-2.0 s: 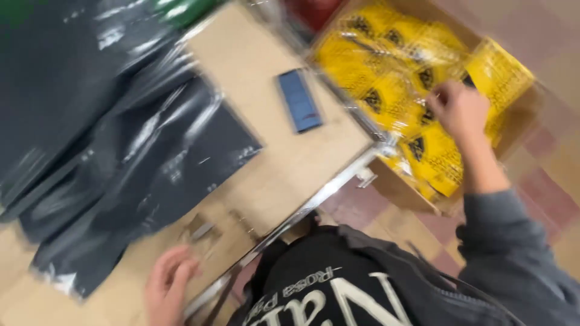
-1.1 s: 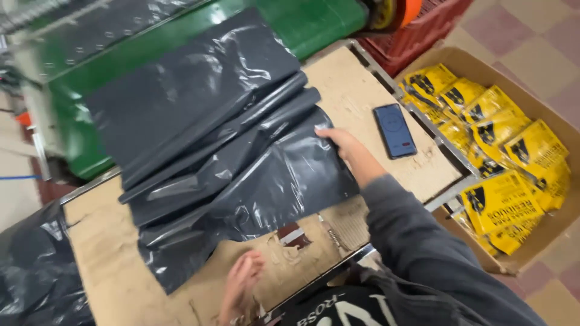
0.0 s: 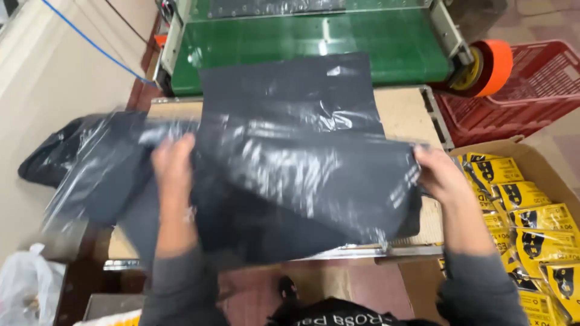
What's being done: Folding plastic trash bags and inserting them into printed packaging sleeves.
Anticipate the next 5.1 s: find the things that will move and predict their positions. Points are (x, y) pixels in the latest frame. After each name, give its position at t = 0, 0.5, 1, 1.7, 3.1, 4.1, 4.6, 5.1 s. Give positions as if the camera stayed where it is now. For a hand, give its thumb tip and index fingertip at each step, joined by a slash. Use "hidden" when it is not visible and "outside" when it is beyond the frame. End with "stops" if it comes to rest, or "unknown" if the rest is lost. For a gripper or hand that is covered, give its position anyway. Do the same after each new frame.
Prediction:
black plastic trash bags: (263, 172) (294, 131) (278, 145) (280, 130) (252, 111) (298, 148) (316, 171) (311, 152)
left hand: (205, 172)/(182, 159) (208, 198)/(202, 209) (246, 196)/(232, 182) (285, 138)/(282, 135) (168, 152)/(174, 155) (243, 213)/(245, 204) (287, 173)/(291, 187) (284, 163)/(272, 164)
right hand: (414, 163)/(413, 158) (406, 186)/(420, 192) (334, 217)/(335, 197) (348, 94)/(359, 91) (375, 147)/(368, 138) (294, 193)/(296, 169) (322, 206)/(316, 212) (341, 192)/(342, 195)

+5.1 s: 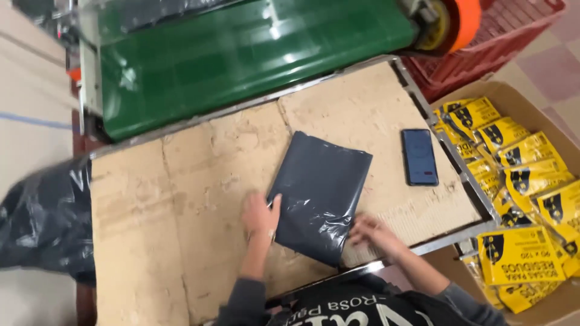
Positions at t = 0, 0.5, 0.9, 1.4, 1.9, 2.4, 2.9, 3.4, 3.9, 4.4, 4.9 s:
black plastic trash bags: (319, 197) (301, 203) (294, 183) (305, 188) (286, 223) (305, 208) (308, 210) (351, 165) (351, 246) (332, 256) (272, 269)
yellow printed packaging sleeve: hidden outside outside outside (129, 250) (240, 185) (189, 209) (230, 201) (192, 222) (183, 239) (164, 233)
left hand: (281, 193)/(268, 196) (247, 268)/(240, 260) outside outside (211, 223)/(210, 220) (246, 230)/(248, 230) (133, 196)/(139, 195) (287, 221)/(287, 223) (257, 247)/(246, 242) (241, 263)/(235, 258) (203, 297)/(196, 292)
right hand: (354, 218)/(354, 218) (324, 171)/(316, 159) (324, 171)/(327, 166) (337, 176)/(333, 168) (315, 210)/(314, 201) (319, 198)/(319, 192) (342, 201)/(341, 193) (376, 182)/(380, 179) (391, 240)/(389, 231) (368, 241)/(366, 238) (323, 268)/(324, 264)

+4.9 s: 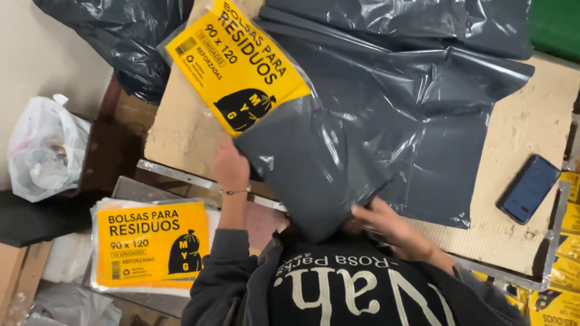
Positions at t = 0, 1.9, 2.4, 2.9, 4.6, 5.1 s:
yellow printed packaging sleeve: (237, 71) outside outside outside hidden hidden
black plastic trash bags: (408, 91) (408, 91) (408, 91) (351, 82) (364, 175) (367, 110)
right hand: (356, 196)/(355, 195) outside outside (425, 213)/(445, 207) unknown

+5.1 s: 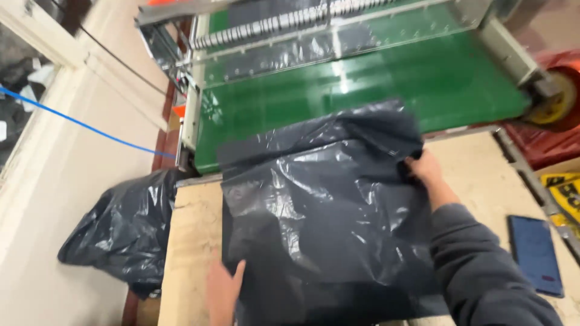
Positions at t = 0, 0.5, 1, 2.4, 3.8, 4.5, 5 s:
black plastic trash bags: (326, 222) (325, 235) (319, 249) (318, 238) (325, 284) (349, 312) (344, 298)
left hand: (244, 261)/(222, 258) outside (230, 212)/(222, 197) (297, 230)/(292, 204) (206, 239)/(205, 235) (354, 325)/(342, 290) outside
right hand: (407, 155)/(410, 157) (413, 173)/(419, 173) (391, 160)/(394, 157) (384, 157)/(387, 151) (405, 198)/(405, 191) (346, 306)/(349, 276) (464, 294)/(479, 287)

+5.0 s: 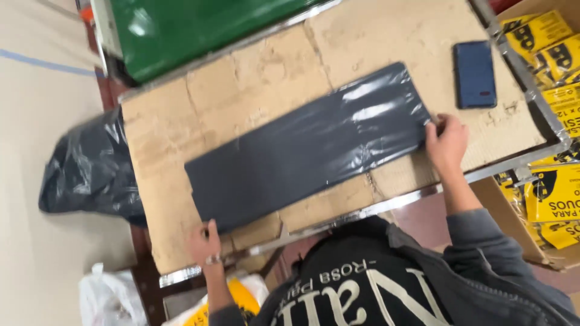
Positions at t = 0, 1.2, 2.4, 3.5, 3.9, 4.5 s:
black plastic trash bags: (310, 149) (330, 151) (374, 150) (330, 128) (333, 124) (340, 161)
yellow printed packaging sleeve: (222, 308) (222, 308) hidden outside outside (185, 204)
left hand: (215, 220)/(202, 223) (284, 190)/(258, 169) (307, 168)/(304, 170) (243, 294)/(244, 292) (240, 306)/(243, 303) (237, 158)/(238, 157)
right hand: (421, 122)/(435, 112) (353, 131)/(360, 104) (403, 181)/(386, 187) (361, 120)/(363, 111) (370, 123)/(368, 109) (378, 146)/(381, 137)

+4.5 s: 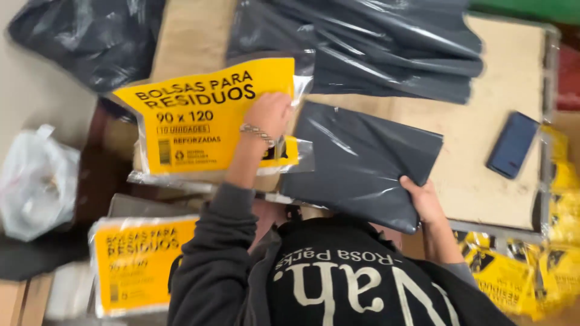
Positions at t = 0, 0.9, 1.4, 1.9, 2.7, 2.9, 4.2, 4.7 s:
black plastic trash bags: (362, 168) (361, 185) (347, 166) (303, 158) (298, 165) (305, 162) hidden hidden
yellow printed packaging sleeve: (217, 116) (236, 92) (229, 91) (234, 60) (240, 69) (246, 72) outside outside
left hand: (285, 107)/(284, 107) (284, 134)/(278, 133) (256, 155)/(250, 144) (227, 137)/(219, 129) (236, 147)/(232, 147) (243, 149)/(240, 145) unknown
right hand: (405, 174)/(409, 169) (404, 189)/(404, 180) (388, 164)/(388, 161) (340, 192)/(343, 200) (295, 107)/(296, 105) (320, 92)/(322, 90) outside outside

